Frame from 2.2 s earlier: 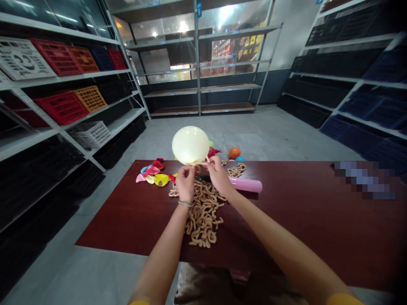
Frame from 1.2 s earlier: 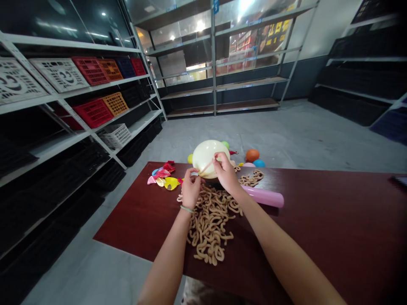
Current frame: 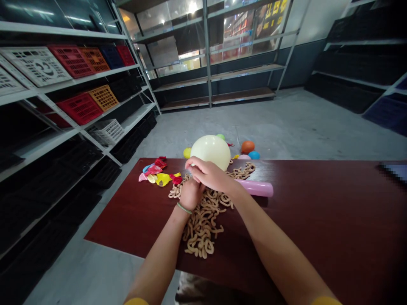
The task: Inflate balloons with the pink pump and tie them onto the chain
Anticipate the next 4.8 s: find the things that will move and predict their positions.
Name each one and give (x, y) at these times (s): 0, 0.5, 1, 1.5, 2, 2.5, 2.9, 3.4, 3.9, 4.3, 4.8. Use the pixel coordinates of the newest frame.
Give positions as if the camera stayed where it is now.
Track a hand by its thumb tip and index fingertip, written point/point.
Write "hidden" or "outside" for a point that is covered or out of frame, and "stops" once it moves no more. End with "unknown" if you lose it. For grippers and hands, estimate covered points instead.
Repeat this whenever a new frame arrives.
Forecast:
pale yellow inflated balloon: (211, 152) (206, 151) (203, 151) (201, 153) (207, 153) (195, 155) (197, 154) (196, 154) (195, 154) (193, 155) (197, 157)
left hand: (205, 179)/(203, 181) (200, 173)/(201, 182) (195, 168)/(197, 179) (193, 169)/(196, 179) (191, 168)/(196, 176) (190, 167)/(191, 170) (197, 171)/(195, 172) (189, 172)/(188, 173) (190, 172)/(191, 172) (186, 170)/(186, 171) (187, 169)/(187, 172)
right hand: (190, 168)/(185, 170) (202, 169)/(196, 172) (199, 168)/(199, 171) (192, 164)/(199, 173) (198, 161)/(195, 164) (203, 164)/(202, 169) (197, 167)/(196, 168) (194, 171)/(196, 174) (193, 170)/(196, 172) (202, 164)/(203, 168) (205, 165)/(204, 168)

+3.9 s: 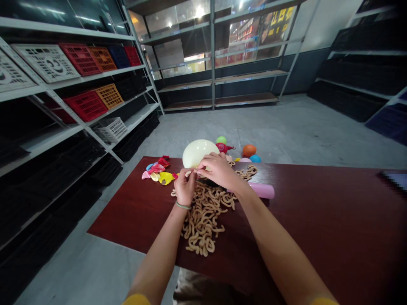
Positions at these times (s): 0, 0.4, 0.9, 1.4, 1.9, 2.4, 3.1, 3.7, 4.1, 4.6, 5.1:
pale yellow inflated balloon: (200, 154) (198, 155) (201, 157) (209, 157) (211, 159) (221, 117) (209, 162) hidden hidden hidden hidden
pink hand pump with black nozzle: (254, 190) (254, 190) (254, 190) (254, 190) (254, 190) (254, 190) (235, 193) (219, 199) (227, 194) (233, 188) (226, 192)
red balloon: (178, 178) (178, 178) (178, 178) (178, 178) (178, 178) (178, 178) (178, 178) (178, 178) (176, 170) (193, 168) (182, 161)
short tan cord piece: (192, 172) (192, 172) (193, 170) (200, 175) (213, 183) (216, 130) hidden hidden hidden hidden hidden
left hand: (195, 171)/(195, 171) (190, 169)/(190, 171) (191, 168)/(191, 171) (200, 173)/(201, 175) (212, 180)/(212, 180) (234, 161)/(225, 140) (177, 179)/(178, 174) (174, 182)/(180, 175) (173, 169)/(176, 169) (193, 168)/(194, 168) (186, 165)/(184, 163)
right hand: (197, 169)/(200, 171) (207, 164)/(207, 168) (209, 165)/(208, 168) (213, 168)/(213, 170) (232, 173)/(231, 173) (259, 183)/(256, 176) (238, 194)/(235, 182) (228, 200)/(226, 186) (233, 197)/(233, 182) (238, 194)/(238, 179) (232, 199)/(233, 184)

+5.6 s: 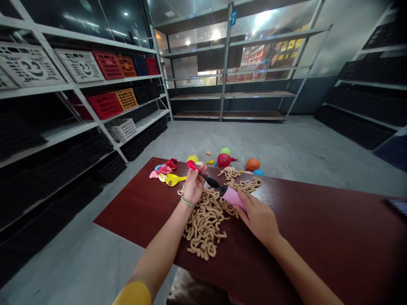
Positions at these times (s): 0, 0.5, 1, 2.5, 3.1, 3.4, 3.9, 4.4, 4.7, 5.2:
pink hand pump with black nozzle: (232, 197) (232, 195) (231, 194) (237, 191) (243, 191) (234, 190) (240, 190) (239, 189) (241, 190) (245, 186)
red balloon: (192, 166) (196, 165) (200, 170) (227, 133) (246, 129) (213, 112) (236, 98) (245, 116) (254, 80) (254, 122)
left hand: (198, 169)/(196, 169) (205, 171)/(201, 171) (206, 172)/(210, 168) (237, 145)/(236, 155) (252, 151)/(250, 163) (227, 131)/(226, 141) (243, 123)/(241, 134) (252, 137)/(249, 149) (254, 111)/(249, 123) (255, 145)/(252, 155)
right hand: (237, 205)/(238, 191) (237, 204)/(239, 190) (236, 204)/(238, 190) (244, 202)/(249, 190) (246, 200)/(252, 190) (239, 202)/(245, 189) (243, 199)/(249, 188) (241, 199)/(249, 187) (242, 200)/(249, 188) (245, 197)/(252, 185)

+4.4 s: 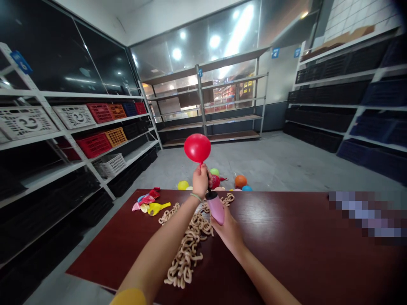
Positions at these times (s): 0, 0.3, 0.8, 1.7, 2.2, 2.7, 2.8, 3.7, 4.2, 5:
red balloon: (197, 147) (194, 126) (208, 149) (172, 179) (144, 169) (173, 169) (157, 170) (173, 168) (141, 157) (142, 166)
left hand: (206, 161)/(207, 170) (200, 144)/(200, 152) (212, 167)/(213, 175) (191, 187)/(194, 192) (163, 176)/(163, 180) (191, 183)/(195, 188) (178, 179)/(181, 184) (193, 182)/(197, 189) (167, 170)/(168, 173) (170, 173)/(172, 177)
right hand: (214, 216)/(219, 204) (214, 217)/(220, 204) (217, 213)/(222, 201) (221, 214)/(221, 201) (219, 215)/(218, 203) (222, 213)/(223, 202) (222, 215)/(221, 203) (223, 212)/(224, 202) (221, 213)/(221, 202) (220, 214)/(220, 203)

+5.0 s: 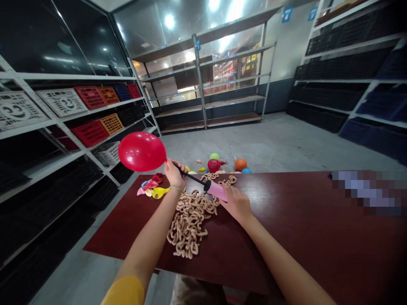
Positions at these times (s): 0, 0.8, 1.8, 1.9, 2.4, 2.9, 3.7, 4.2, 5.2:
pink hand pump with black nozzle: (216, 190) (222, 191) (205, 196) (200, 196) (188, 195) stops
red balloon: (142, 152) (176, 145) (155, 158) (162, 158) (175, 158) (201, 165) (200, 171) (192, 171) (186, 169)
short tan cord piece: hidden hidden hidden hidden hidden (202, 229) (175, 173) (178, 180) (180, 180)
left hand: (172, 158)/(174, 162) (198, 164)/(203, 168) (172, 176)/(174, 183) (171, 180)/(172, 186) (176, 184)/(175, 188) (192, 193)/(192, 196) (190, 192)/(192, 197) (185, 188)/(187, 191) (179, 184)/(182, 192)
right hand: (223, 196)/(223, 186) (226, 194)/(228, 184) (220, 201)/(218, 188) (217, 203)/(216, 189) (211, 204)/(211, 202) (206, 231)/(205, 231) (174, 158)/(175, 158) (174, 179)/(177, 183) (184, 178)/(184, 180)

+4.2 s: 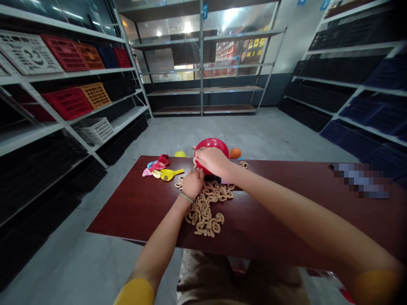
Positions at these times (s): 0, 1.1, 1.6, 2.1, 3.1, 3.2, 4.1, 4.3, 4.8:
red balloon: (212, 152) (205, 150) (194, 145) (185, 150) (201, 154) (198, 150) (201, 155) (201, 158) (204, 158)
left hand: (201, 171)/(200, 173) (195, 166)/(197, 174) (194, 165)/(193, 173) (194, 166)/(189, 173) (193, 163)/(193, 168) (192, 164)/(192, 167) (200, 163)/(200, 165) (198, 163)/(200, 165) (201, 165)/(202, 170)
right hand: (196, 160)/(198, 164) (204, 159)/(204, 161) (206, 163)/(204, 165) unknown

